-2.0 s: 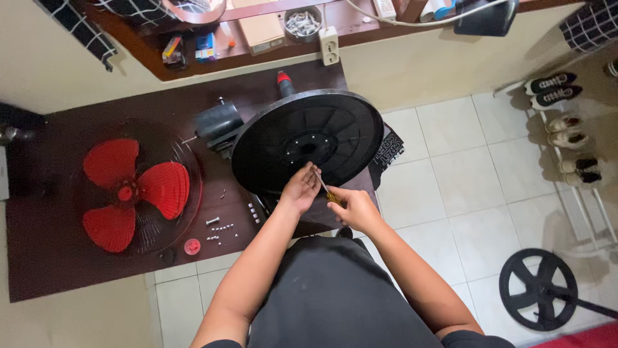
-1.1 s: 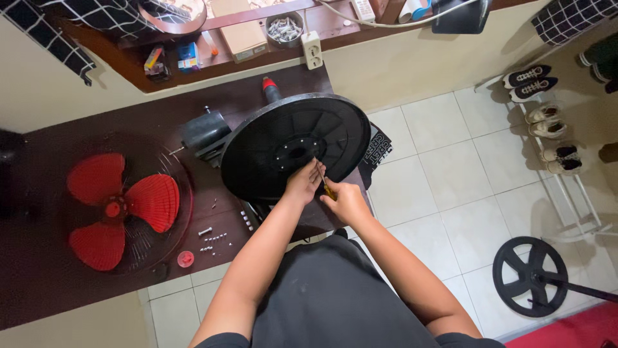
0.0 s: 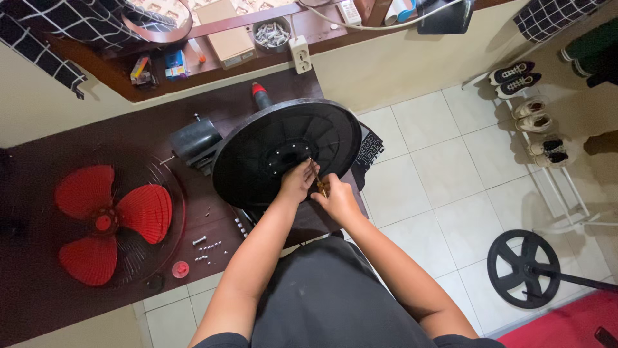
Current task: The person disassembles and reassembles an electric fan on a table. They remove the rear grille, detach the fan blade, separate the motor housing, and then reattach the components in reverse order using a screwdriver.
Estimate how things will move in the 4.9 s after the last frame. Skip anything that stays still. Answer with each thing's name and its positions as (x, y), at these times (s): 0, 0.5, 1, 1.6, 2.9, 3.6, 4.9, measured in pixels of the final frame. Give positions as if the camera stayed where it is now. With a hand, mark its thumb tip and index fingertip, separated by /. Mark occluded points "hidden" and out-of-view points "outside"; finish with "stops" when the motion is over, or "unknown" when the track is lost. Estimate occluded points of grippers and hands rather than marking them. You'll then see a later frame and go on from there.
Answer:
yellow-handled screwdriver: (320, 183) (324, 180) (326, 179) (326, 175) (335, 173) (332, 169) (332, 164)
small silver screw: (310, 159) (311, 159) (310, 157) (314, 152) stops
left hand: (308, 160)/(311, 161) (309, 161)/(312, 161) (314, 163)/(314, 163) (244, 162)/(226, 157) (232, 158)/(225, 165) stops
right hand: (312, 196)/(324, 183) (326, 188)/(331, 186) (327, 188)/(332, 177) (327, 186)/(331, 177) (340, 178)/(345, 173) (342, 169)/(339, 181) (336, 164)/(334, 175)

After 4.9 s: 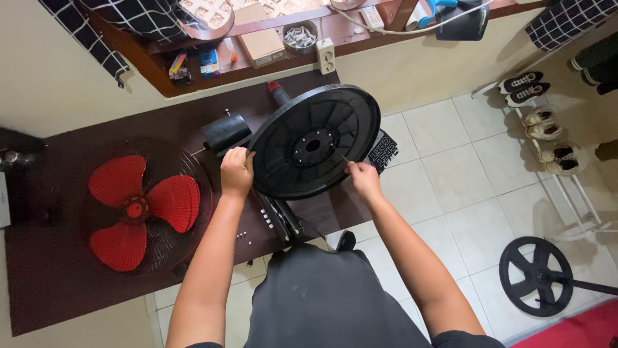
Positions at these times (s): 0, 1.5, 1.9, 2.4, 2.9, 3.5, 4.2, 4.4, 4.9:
yellow-handled screwdriver: (347, 161) (244, 228) (224, 241) (226, 247) (262, 228) (312, 198) (331, 190) stops
small silver screw: hidden hidden hidden hidden hidden (301, 196) (318, 174) stops
left hand: (254, 152)/(247, 157) (211, 245)/(205, 248) (213, 264)/(209, 262) (210, 263)/(205, 263) (250, 236)/(245, 233) (297, 192)/(300, 192) (310, 174)/(315, 174) stops
right hand: (350, 162)/(347, 172) (247, 235)/(248, 230) (227, 241)/(227, 236) (228, 241)/(226, 239) (257, 229)/(259, 232) (317, 210)/(312, 206) (332, 200)/(333, 196) (333, 199)/(331, 195) (331, 195)/(330, 192)

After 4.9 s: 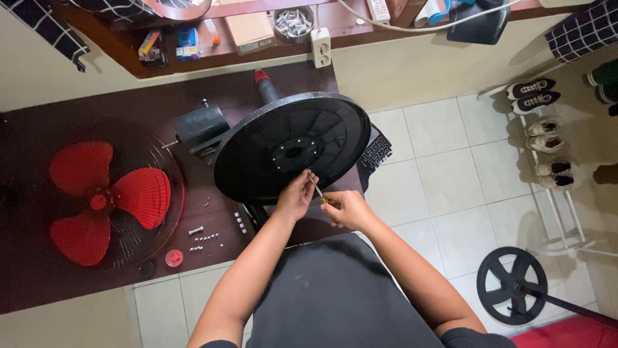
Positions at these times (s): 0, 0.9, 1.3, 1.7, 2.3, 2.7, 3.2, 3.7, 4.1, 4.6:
yellow-handled screwdriver: (322, 196) (321, 188) (320, 190) (322, 196) (327, 189) (330, 186) (328, 186) (331, 184) (328, 179) (325, 183)
round black fan base with pole: (294, 150) (294, 150) (294, 150) (294, 150) (294, 150) (294, 150) (301, 153) (305, 145) (304, 145) (299, 154)
small silver screw: (310, 174) (310, 167) (311, 167) (308, 168) (312, 164) stops
left hand: (304, 173)/(308, 174) (307, 167)/(310, 168) (306, 167)/(310, 169) (307, 171)/(311, 172) (285, 186)/(285, 189) (245, 201)/(235, 208) (231, 178)/(217, 161) (242, 178)/(230, 188) (241, 184)/(233, 188) (242, 171)/(215, 154)
right hand: (321, 207)/(320, 202) (318, 198)/(322, 200) (316, 199)/(319, 196) (323, 192)/(323, 195) (334, 190)/(330, 191) (334, 196)/(340, 192) (332, 194)/(339, 188) (329, 189)/(340, 184) (336, 180)/(335, 188) (327, 190)/(334, 191)

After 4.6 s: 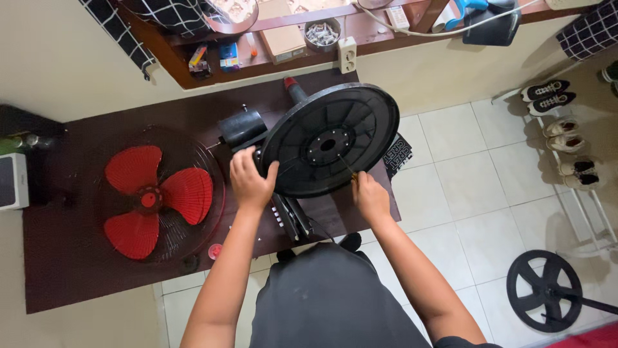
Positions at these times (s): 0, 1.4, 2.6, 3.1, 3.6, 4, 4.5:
yellow-handled screwdriver: (351, 174) (348, 169) (333, 177) (333, 174) stops
left hand: (277, 160)/(253, 145) (286, 128)/(292, 111) (282, 131)/(279, 104) (282, 132)/(280, 105) (282, 130)/(282, 105) (285, 131)/(285, 108) (288, 133)/(289, 115)
right hand: (353, 181)/(360, 181) (349, 177)/(355, 177) (334, 181)/(340, 182) (334, 179)/(339, 179) (335, 178)/(338, 179) (333, 181)/(339, 180) (335, 169)/(330, 180)

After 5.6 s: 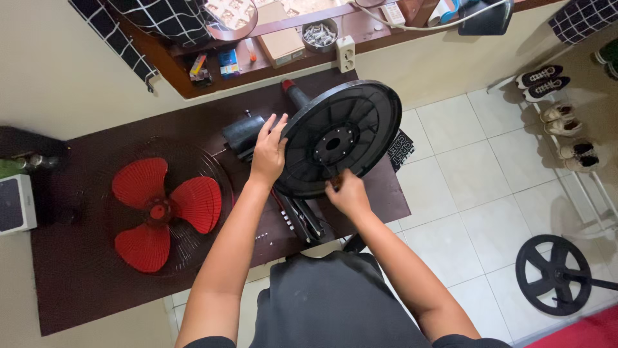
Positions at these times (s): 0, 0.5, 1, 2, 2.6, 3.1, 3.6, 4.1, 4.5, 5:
yellow-handled screwdriver: (334, 180) (335, 177) (334, 173) (334, 172) (333, 169) (330, 169) (330, 170) (331, 173) (340, 159) (337, 158)
right hand: (328, 180)/(340, 180) (337, 172)/(332, 182) (337, 170)/(332, 181) (336, 180)/(334, 167) (338, 170)/(336, 168) (332, 170)/(333, 176) (328, 173)/(332, 172) (334, 176)/(331, 178) (343, 171)/(342, 159) (341, 168)/(340, 159)

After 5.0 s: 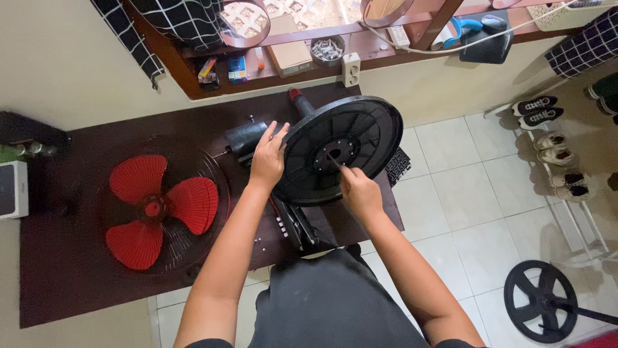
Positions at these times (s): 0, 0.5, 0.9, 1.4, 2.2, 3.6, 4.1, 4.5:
yellow-handled screwdriver: (339, 166) (336, 167) (335, 165) (353, 159) (348, 157) (347, 155) (334, 186) (286, 219)
left hand: (284, 143)/(287, 125) (286, 146)/(290, 126) (282, 144)/(286, 125) (280, 142)/(284, 124) (281, 144)/(287, 124) (280, 144)/(285, 127) (285, 153)/(272, 129) (245, 195)/(243, 193)
right hand: (342, 176)/(341, 168) (342, 170)/(335, 171) (343, 169)/(335, 172) (352, 164)/(353, 156) (349, 166)/(349, 159) (352, 151)/(346, 160) (338, 190)/(335, 192) (292, 228)/(287, 223)

